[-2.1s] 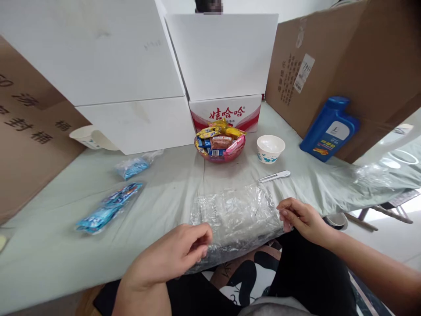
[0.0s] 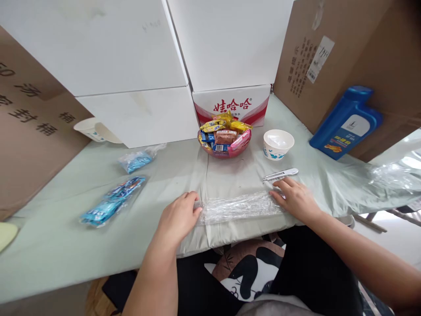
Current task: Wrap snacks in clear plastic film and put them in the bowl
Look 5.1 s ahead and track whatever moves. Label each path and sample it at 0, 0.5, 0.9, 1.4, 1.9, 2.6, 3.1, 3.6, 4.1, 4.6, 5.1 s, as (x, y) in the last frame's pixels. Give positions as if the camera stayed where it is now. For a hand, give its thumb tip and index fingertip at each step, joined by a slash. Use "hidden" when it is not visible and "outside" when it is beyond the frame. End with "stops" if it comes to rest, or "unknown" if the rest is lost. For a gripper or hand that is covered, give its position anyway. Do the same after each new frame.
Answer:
clear plastic film sheet: (238, 208) (238, 209) (259, 222) (233, 202) (221, 199) (220, 198) (237, 213) (232, 201) (226, 200) (269, 142) hidden
left hand: (196, 206)/(198, 204) (215, 208)/(214, 198) (250, 227)/(253, 207) (232, 238)/(242, 232) (221, 222)/(220, 221) (213, 203)/(216, 200) (230, 213)/(235, 209) (223, 203)/(232, 201) (223, 205)/(226, 208) (221, 201)/(224, 201) (228, 210)/(227, 206)
right hand: (271, 192)/(272, 187) (266, 234)/(255, 205) (303, 242)/(290, 241) (238, 191)/(233, 187) (215, 183)/(210, 180) (221, 199)/(217, 189) (247, 236)/(238, 237) (237, 193)/(236, 191) (236, 208)/(226, 200) (268, 140)/(267, 139) (257, 141)/(267, 140)

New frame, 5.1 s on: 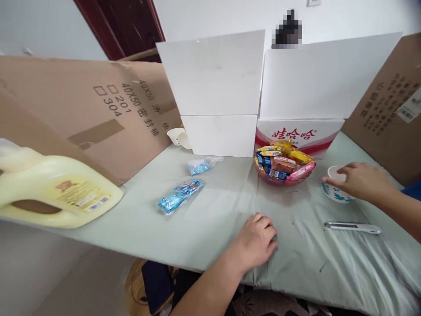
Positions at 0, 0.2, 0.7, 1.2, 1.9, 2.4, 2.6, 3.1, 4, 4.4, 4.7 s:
clear plastic film sheet: (203, 164) (203, 164) (197, 165) (225, 176) (270, 200) (278, 206) (281, 207) (282, 208) (295, 224) (281, 224) (284, 216)
light blue snack packet: (200, 167) (200, 167) (195, 167) (224, 178) (269, 204) (278, 211) (280, 212) (281, 214) (304, 222) (290, 224) (286, 224)
white utility knife: (353, 227) (353, 227) hidden hidden (340, 223) (299, 215) (326, 221) (354, 225) stops
left hand: (278, 245)/(277, 239) (282, 250)/(278, 238) (281, 252)/(280, 235) (275, 239)/(274, 234) (265, 228)/(273, 213) (265, 229)/(273, 214) (266, 226)/(274, 207) (268, 222)/(272, 217) (250, 214)/(247, 205) (265, 202)/(265, 204) (266, 200)/(267, 195)
right hand: (321, 175)/(333, 176) (284, 161)/(284, 157) (198, 167)/(200, 156) (234, 181)/(224, 180) (344, 225)/(334, 217) (306, 219)/(294, 213) (321, 219)/(315, 211) (299, 223)/(292, 214) (333, 214)/(327, 205) (304, 226)/(299, 215) (302, 224)/(295, 211)

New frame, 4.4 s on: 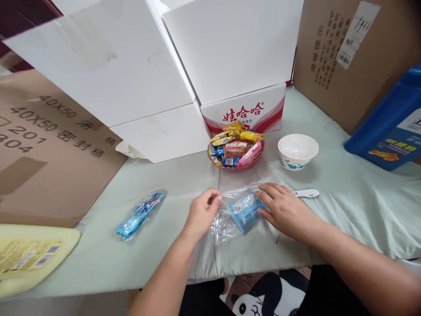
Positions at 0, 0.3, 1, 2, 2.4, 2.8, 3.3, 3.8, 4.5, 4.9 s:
clear plastic film sheet: (236, 215) (235, 208) (246, 203) (236, 227) (234, 229) (239, 226) (232, 221) (233, 216) (232, 208) (231, 209)
light blue snack packet: (246, 211) (244, 211) (242, 207) (220, 155) (233, 144) stops
left hand: (219, 197)/(221, 198) (213, 198)/(215, 192) (226, 210)/(234, 209) (218, 168)/(213, 150) (225, 169)/(228, 167) (231, 280)/(229, 251) (201, 239)/(203, 239) (205, 221)/(204, 219) (200, 203)/(198, 202) (198, 198)/(195, 202)
right hand: (257, 210)/(253, 200) (255, 209)/(251, 196) (262, 199)/(259, 192) (269, 241)/(255, 199) (268, 240)/(253, 199) (276, 264)/(257, 229) (267, 221)/(267, 225) (269, 210)/(266, 215) (268, 199)/(262, 193) (273, 203)/(257, 195)

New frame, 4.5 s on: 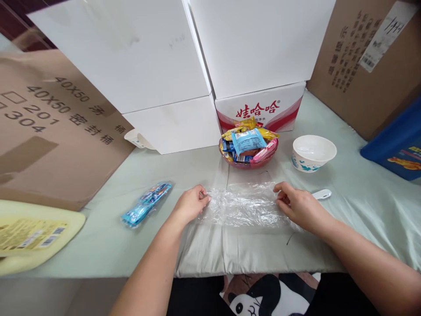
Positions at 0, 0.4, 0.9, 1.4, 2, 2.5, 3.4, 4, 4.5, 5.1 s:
clear plastic film sheet: (241, 205) (240, 205) (239, 205) (241, 205) (242, 207) (249, 204) (241, 208) (247, 208) (256, 223) (252, 212)
left hand: (208, 197)/(206, 197) (207, 192)/(204, 196) (208, 188)/(208, 186) (211, 197)/(210, 181) (210, 187)/(208, 196) (229, 207)/(233, 201) (208, 209)/(209, 211) (221, 205)/(225, 201) (266, 257)/(271, 239) (251, 206)/(249, 200)
right hand: (280, 199)/(274, 192) (285, 203)/(268, 194) (285, 204)/(267, 195) (286, 205)/(269, 184) (282, 205)/(271, 190) (282, 200)/(276, 191) (279, 206)/(278, 212) (276, 207)/(268, 197) (298, 278)/(263, 226) (272, 227)/(257, 202)

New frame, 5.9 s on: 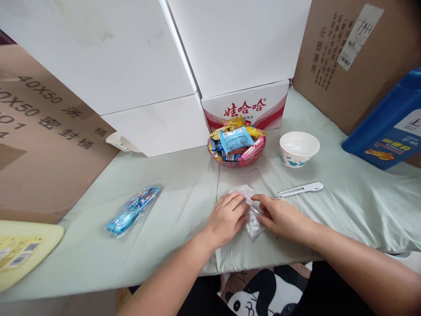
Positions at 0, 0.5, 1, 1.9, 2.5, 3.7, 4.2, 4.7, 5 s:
clear plastic film sheet: (250, 211) (249, 209) (256, 213) (255, 210) (257, 208) (295, 145) hidden hidden hidden
white utility knife: (300, 189) (300, 189) (300, 189) (300, 189) (300, 189) (300, 189) (276, 197) (282, 189) (296, 187)
clear plastic film sheet: (145, 197) (145, 197) (145, 197) (145, 197) (145, 197) (146, 194) (239, 216) (239, 211) (241, 218)
blue printed snack packet: (145, 197) (145, 197) (145, 197) (145, 197) (145, 197) (145, 193) (238, 214) (239, 211) (247, 215)
left hand: (245, 213)/(250, 207) (246, 217)/(254, 205) (244, 220)/(252, 223) (246, 222)/(252, 223) (251, 222)/(256, 221) (152, 194)/(153, 187) (234, 199)/(236, 196) (238, 221)/(239, 204) (236, 213)/(239, 209)
right hand: (261, 214)/(251, 198) (258, 228)/(258, 232) (256, 201)/(255, 202) (257, 205)/(254, 197) (262, 200)/(255, 197) (299, 153)/(298, 153) (281, 200)/(269, 196) (285, 192)/(274, 189) (253, 224)/(240, 204)

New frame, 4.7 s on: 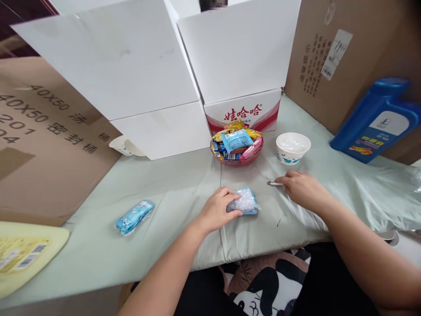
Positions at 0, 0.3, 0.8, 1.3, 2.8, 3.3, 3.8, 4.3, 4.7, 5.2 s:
white utility knife: (280, 183) (307, 176) stops
clear plastic film sheet: (243, 202) (247, 204) (242, 191) (246, 193) (244, 217) (240, 214) (240, 209) (243, 210) (252, 218) (254, 216)
blue printed snack packet: (243, 201) (251, 203) (256, 192) (256, 190) (250, 200) (229, 184) (223, 150) (227, 150) stops
left hand: (241, 212)/(242, 197) (240, 205)/(243, 201) (202, 189)/(205, 188) (246, 219)/(250, 221) (249, 205)/(252, 191) (230, 188)/(225, 183) (222, 154)/(224, 148) (236, 169)/(235, 166) (234, 220)/(231, 193) (238, 213)/(234, 192)
right hand: (283, 185)/(273, 184) (256, 213)/(244, 196) (283, 184)/(272, 187) (262, 213)/(257, 188) (258, 201)/(257, 196) (263, 200)/(261, 203) (263, 203)/(261, 203) (263, 213)/(257, 201) (270, 211)/(269, 185) (268, 195)/(263, 182)

